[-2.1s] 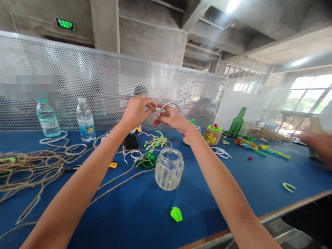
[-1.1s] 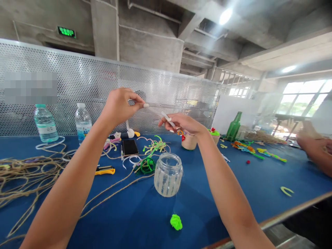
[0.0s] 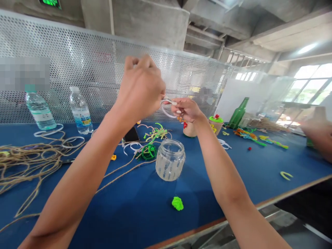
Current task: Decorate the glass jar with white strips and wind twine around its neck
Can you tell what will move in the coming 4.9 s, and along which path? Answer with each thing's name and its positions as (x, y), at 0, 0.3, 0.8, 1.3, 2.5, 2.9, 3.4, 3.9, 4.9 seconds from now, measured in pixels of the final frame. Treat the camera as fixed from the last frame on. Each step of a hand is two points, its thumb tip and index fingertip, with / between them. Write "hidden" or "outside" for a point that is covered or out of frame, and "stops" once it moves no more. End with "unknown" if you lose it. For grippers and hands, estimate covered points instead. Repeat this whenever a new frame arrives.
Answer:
thin white tape roll: (169, 109) (171, 104) (172, 102) (178, 103) (188, 115) (177, 107) (175, 114) (179, 134) (175, 136)
white tape strip: (167, 99) (162, 91) (163, 92) (164, 93) hidden (125, 42) (133, 57) (192, 125) (169, 155)
left hand: (158, 91)/(161, 100) (150, 79)/(149, 86) (163, 85)/(160, 97) (155, 81)/(153, 88) (177, 63)/(168, 80) (126, 71)/(115, 49) (129, 81)/(124, 67) (171, 113)/(166, 119) (157, 155)/(147, 157)
right hand: (173, 105)/(166, 106) (176, 101)/(165, 103) (169, 100)/(170, 105) (169, 103)/(171, 109) (178, 103)/(179, 102) (175, 101)/(174, 103) (173, 102)/(173, 110) (172, 113)/(172, 112) (185, 158)/(178, 155)

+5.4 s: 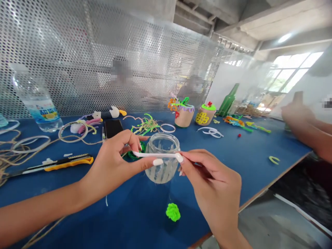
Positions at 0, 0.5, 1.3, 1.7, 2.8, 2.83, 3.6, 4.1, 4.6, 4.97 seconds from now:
clear glass jar: (161, 159) (161, 159) (161, 159) (161, 159) (161, 159) (161, 159) (163, 163) (162, 163) (160, 167) (159, 169)
white tape strip: (158, 155) (160, 152) (162, 158) (162, 154) (160, 152) (160, 151) (162, 157) (160, 157) (157, 163) (158, 164)
left hand: (155, 157)/(133, 155) (150, 153)/(130, 157) (148, 160)/(135, 171) (148, 154)/(135, 164) (147, 149)/(138, 156) (147, 149)/(138, 156) (142, 151)/(139, 159) (143, 149)/(140, 157) (143, 163)/(142, 170) (147, 164)/(140, 172)
right hand: (181, 158)/(177, 159) (187, 156)/(186, 155) (182, 156)/(176, 148) (178, 154)/(170, 146) (166, 153)/(165, 152) (164, 153)/(164, 152) (173, 156)/(172, 161) (172, 158)/(170, 162) (165, 161)/(166, 170) (164, 162)/(165, 170)

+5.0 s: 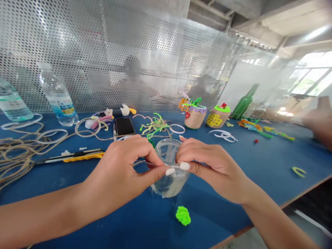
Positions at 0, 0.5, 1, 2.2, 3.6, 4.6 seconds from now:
clear glass jar: (170, 170) (171, 171) (168, 172) (161, 176) (153, 171) (148, 173)
white tape strip: (174, 166) (172, 166) (159, 167) (158, 171) (156, 170) (147, 170)
right hand: (181, 163)/(181, 173) (178, 170)/(179, 173) (183, 166)/(181, 175) (173, 174)/(169, 180) (160, 172)/(168, 176) (148, 174)/(153, 179)

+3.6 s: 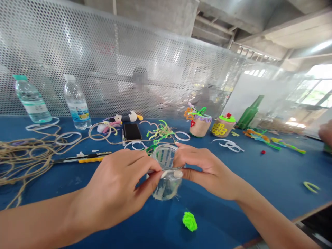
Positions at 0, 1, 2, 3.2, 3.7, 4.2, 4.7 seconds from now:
clear glass jar: (166, 173) (162, 175) (166, 178) (165, 180) stops
white tape strip: (169, 172) (162, 171) (162, 171) (166, 177) (158, 178) (165, 180) (164, 177)
left hand: (156, 171)/(157, 177) (149, 172)/(158, 177) (141, 163)/(126, 165) (143, 172)/(138, 174) (137, 186)/(137, 190) (145, 174)/(139, 184) (147, 169)/(140, 175)
right hand: (174, 173)/(179, 178) (164, 174)/(166, 180) (181, 175)/(164, 171) (188, 175)/(173, 181) (163, 186)/(169, 192) (171, 182)/(179, 193) (173, 179)/(177, 192)

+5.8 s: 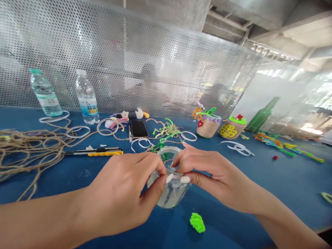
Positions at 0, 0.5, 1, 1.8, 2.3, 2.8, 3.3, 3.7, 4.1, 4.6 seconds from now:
clear glass jar: (170, 178) (172, 180) (171, 182) (170, 186) (169, 188) (177, 190) (183, 192) (185, 191) (185, 192) (180, 192)
white tape strip: (176, 174) (170, 171) (169, 174) (170, 176) (179, 177) (188, 179) (191, 182) (191, 182) (192, 183) (185, 181)
left hand: (160, 173)/(160, 180) (141, 155)/(129, 157) (167, 187)/(172, 166) (158, 193)/(177, 164) (158, 198)/(181, 171) (179, 177)/(172, 184) (188, 181)/(180, 190) (195, 190)/(173, 185) (198, 193)/(171, 186) (187, 190)/(167, 184)
right hand: (181, 176)/(184, 186) (188, 174)/(189, 183) (183, 188)/(174, 179) (180, 177)/(195, 185) (170, 178)/(196, 174) (219, 182)/(185, 157) (198, 181)/(175, 148) (200, 176)/(180, 150) (199, 173)/(179, 149) (197, 163)/(181, 153)

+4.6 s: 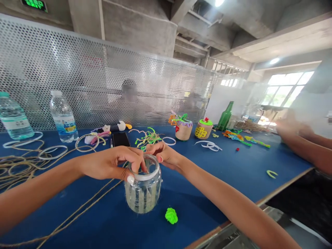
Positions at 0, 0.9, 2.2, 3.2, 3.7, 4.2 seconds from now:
clear glass jar: (143, 185) (145, 185) (136, 198) (140, 199) (141, 208) (143, 205)
white tape strip: (147, 176) (153, 180) (133, 168) (136, 174) (139, 186) (143, 185)
left hand: (142, 180)/(130, 180) (145, 184)/(137, 186) unknown
right hand: (158, 161)/(149, 155) (146, 144)/(148, 156) (142, 169)/(137, 159) (144, 166)/(147, 166) (145, 184)/(146, 184) (149, 182)/(155, 185)

